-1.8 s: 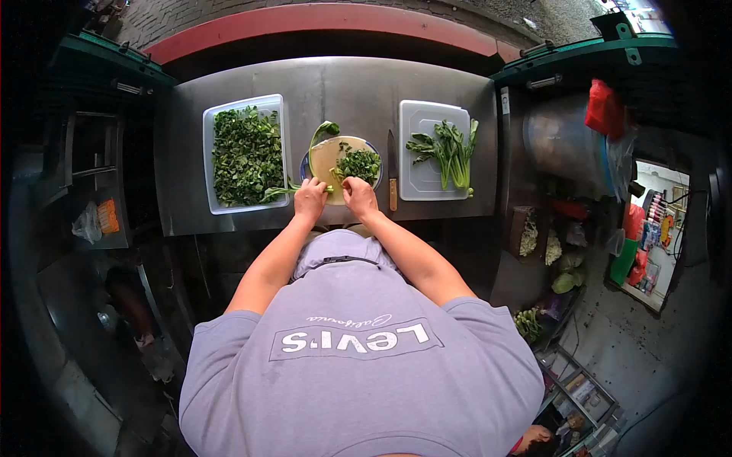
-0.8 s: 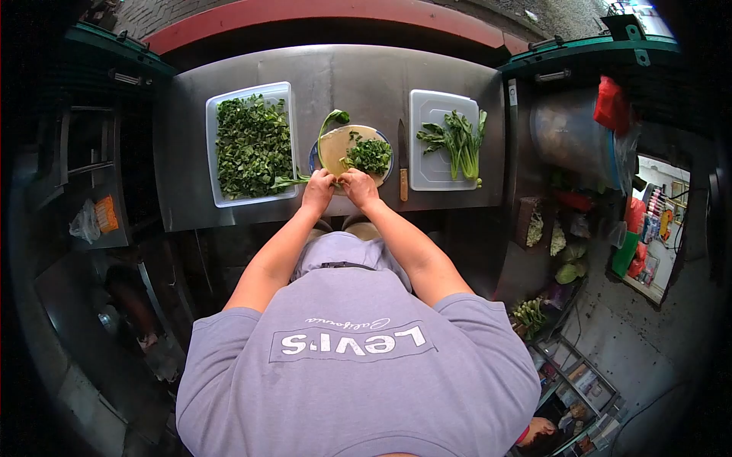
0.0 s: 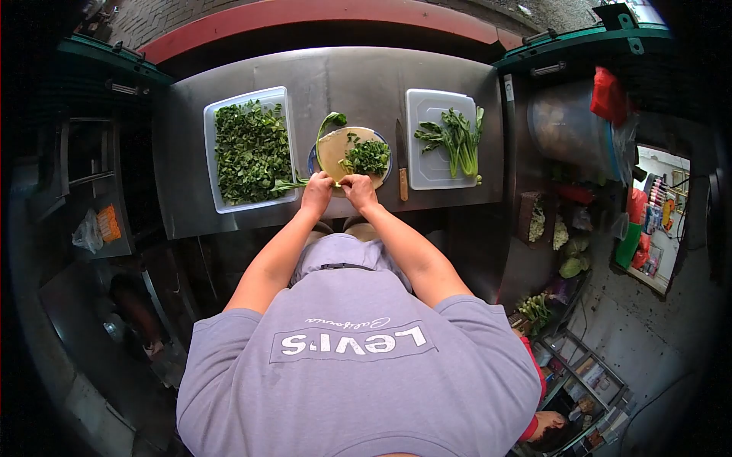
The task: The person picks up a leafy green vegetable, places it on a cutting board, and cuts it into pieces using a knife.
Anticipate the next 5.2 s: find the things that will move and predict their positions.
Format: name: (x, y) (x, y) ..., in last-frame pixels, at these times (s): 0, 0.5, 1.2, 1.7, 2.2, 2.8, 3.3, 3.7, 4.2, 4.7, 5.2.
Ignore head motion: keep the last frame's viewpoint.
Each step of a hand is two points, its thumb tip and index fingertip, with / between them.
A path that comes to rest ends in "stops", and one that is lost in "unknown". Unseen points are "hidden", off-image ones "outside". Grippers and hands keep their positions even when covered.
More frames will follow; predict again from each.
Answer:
wooden-handled knife: (401, 161) (401, 161) (401, 161) (401, 161) (401, 161) (401, 161) (401, 161) (401, 161) (401, 161) (361, 196) (361, 192)
right hand: (343, 185)/(341, 182) (341, 185)/(340, 179) (344, 182)/(345, 179) (345, 182)/(343, 182) (347, 182)/(348, 182) (363, 188)/(363, 190) (368, 187)/(367, 188) (391, 181)/(398, 177) (400, 183)/(408, 173) (375, 216)/(375, 209) (378, 211)/(377, 204)

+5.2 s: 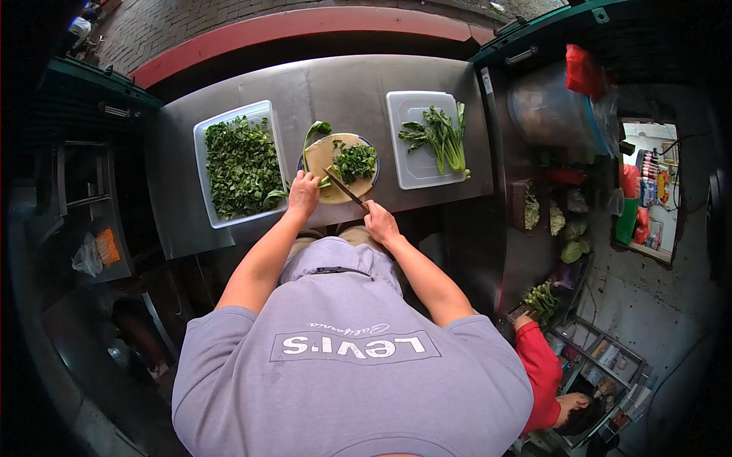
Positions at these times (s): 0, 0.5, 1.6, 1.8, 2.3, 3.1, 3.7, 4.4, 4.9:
leafy green vegetable stalk: (291, 191) (290, 192) (286, 184) (286, 184) (285, 182) (284, 180) (286, 175) (289, 178) (292, 180)
left hand: (316, 189)/(318, 183) (317, 188)/(315, 185) (300, 167)/(294, 160) (306, 160)/(299, 154) (309, 173)/(313, 173) (293, 157)/(292, 153) (303, 176)/(308, 172) (307, 158)/(303, 156) (323, 180)/(319, 176)

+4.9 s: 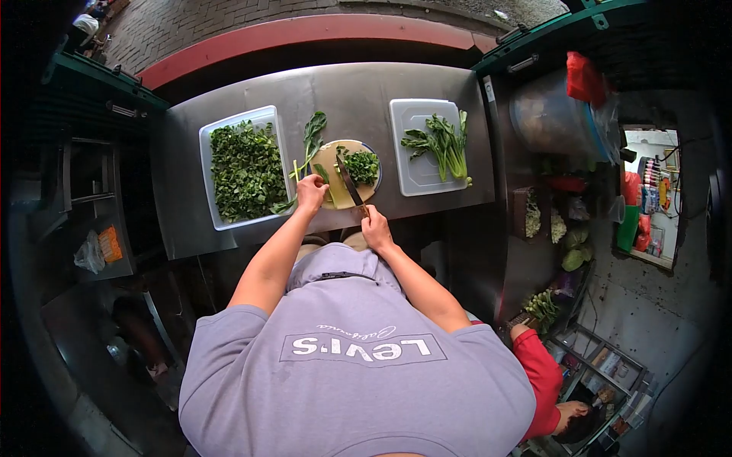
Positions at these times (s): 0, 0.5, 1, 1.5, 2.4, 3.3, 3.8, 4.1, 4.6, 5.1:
wooden-handled knife: (356, 197) (361, 199) (353, 219) (358, 215) (354, 204) (344, 218) (344, 217) (343, 221) (356, 216) (357, 214)
pale green stem piece: (328, 193) (331, 196) (324, 164) (319, 179) (328, 188) (329, 187) (330, 187) (330, 188) (329, 179) (332, 189)
left hand: (326, 185)/(323, 182) (328, 192)/(329, 192) (322, 169)/(320, 166) (318, 181)/(316, 179) (323, 195)/(323, 187) (324, 193)/(325, 189) (328, 191)/(327, 190) (328, 189)/(327, 189) (329, 177)/(328, 174) (332, 189)/(332, 189)
right hand: (367, 216)/(366, 208) (372, 223)/(371, 215) (376, 233)/(374, 226) (380, 229)/(377, 221) (368, 228)/(369, 221) (354, 239)/(355, 233) (352, 238)/(354, 232) (356, 246)/(358, 237) (365, 245)/(367, 241) (369, 238)/(371, 235)

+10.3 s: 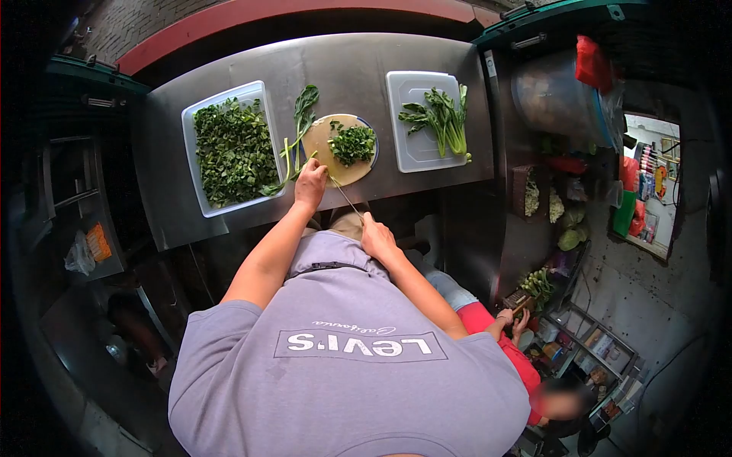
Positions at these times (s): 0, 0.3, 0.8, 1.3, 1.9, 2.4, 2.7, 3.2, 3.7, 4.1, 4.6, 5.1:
right hand: (367, 230)/(368, 223) (368, 218)/(372, 216) (356, 223)/(360, 219) (356, 221)/(360, 219) (356, 222)/(360, 218) (355, 222)/(358, 218) (356, 226)/(359, 220) (359, 216)/(364, 214) (353, 221)/(357, 218) (358, 228)/(360, 219) (364, 216)/(367, 212) (367, 213)/(372, 211)

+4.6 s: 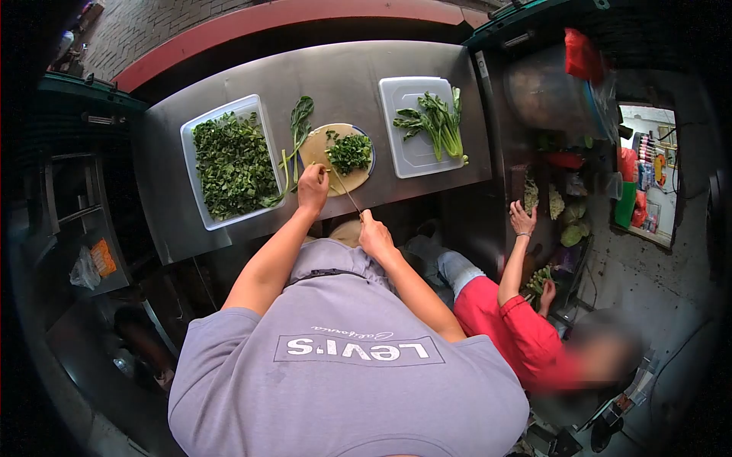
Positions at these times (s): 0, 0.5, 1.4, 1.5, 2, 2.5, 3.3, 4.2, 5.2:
wooden-handled knife: (351, 198) (357, 200) (345, 210) (344, 211) (347, 213) (357, 205) (363, 192) (348, 199) (356, 189)
pale green stem piece: (327, 170) (330, 186) (326, 183) (326, 183) (328, 183) (329, 179) hidden hidden hidden
left hand: (326, 173)/(325, 169) (331, 194)/(332, 180) (324, 186)/(322, 187) (325, 185)/(321, 187) (325, 185)/(322, 185) (318, 178)/(314, 167) (318, 181)/(316, 180) (321, 178)/(320, 174) (321, 181)/(322, 175)
right hand: (364, 223)/(366, 219) (367, 220)/(371, 218) (358, 234)/(362, 231) (358, 234)/(361, 230) (364, 240)/(365, 232) (372, 223)/(372, 219) (377, 207)/(379, 205) (362, 218)/(366, 215) (369, 212)/(371, 209)

